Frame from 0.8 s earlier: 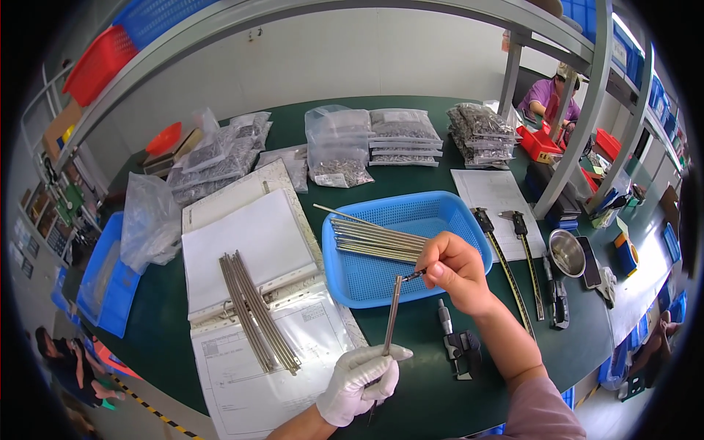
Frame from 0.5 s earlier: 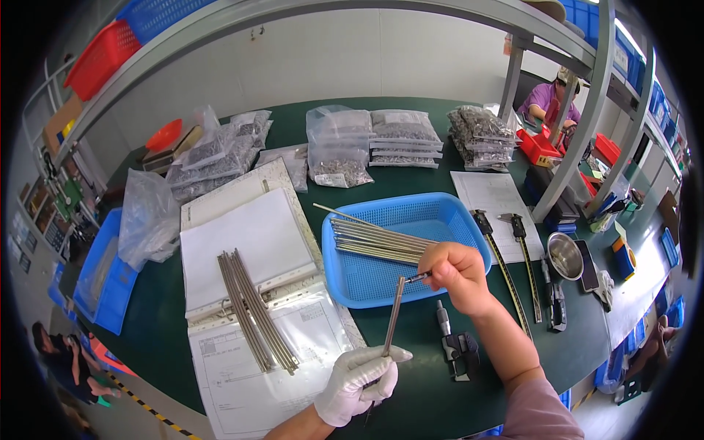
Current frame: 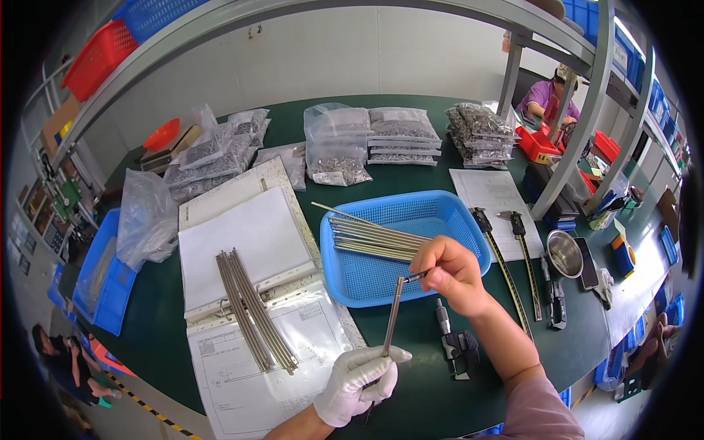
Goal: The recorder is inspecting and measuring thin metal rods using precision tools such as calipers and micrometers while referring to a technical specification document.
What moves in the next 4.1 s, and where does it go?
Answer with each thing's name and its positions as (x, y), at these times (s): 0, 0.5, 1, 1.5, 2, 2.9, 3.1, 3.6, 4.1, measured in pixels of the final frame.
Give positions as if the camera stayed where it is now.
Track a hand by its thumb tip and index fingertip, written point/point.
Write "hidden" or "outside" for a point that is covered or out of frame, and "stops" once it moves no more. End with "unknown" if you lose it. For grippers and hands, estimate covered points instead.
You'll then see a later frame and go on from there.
thin metal rod: (386, 350) (386, 349) (386, 347) (388, 349) (391, 348) (389, 349) (390, 348) (283, 321) hidden
small dark pin gauge: (418, 275) (422, 275) (419, 274) (420, 280) (430, 279) (431, 279) (435, 278) (443, 269) (473, 250)
left hand: (381, 361)/(406, 355) (381, 360)/(406, 355) (382, 358)/(406, 354) (383, 358)/(407, 356) (385, 358)/(409, 356) (384, 357)/(409, 355) (385, 357)/(408, 355) (275, 304)/(284, 287) (238, 278)/(223, 275)
right hand: (431, 265)/(425, 276) (432, 270)/(427, 282) (421, 278)/(424, 277) (412, 295)/(410, 276) (419, 287)/(413, 278) (418, 287)/(417, 278) (419, 289)/(418, 279) (425, 277)/(429, 276) (453, 256)/(458, 255)

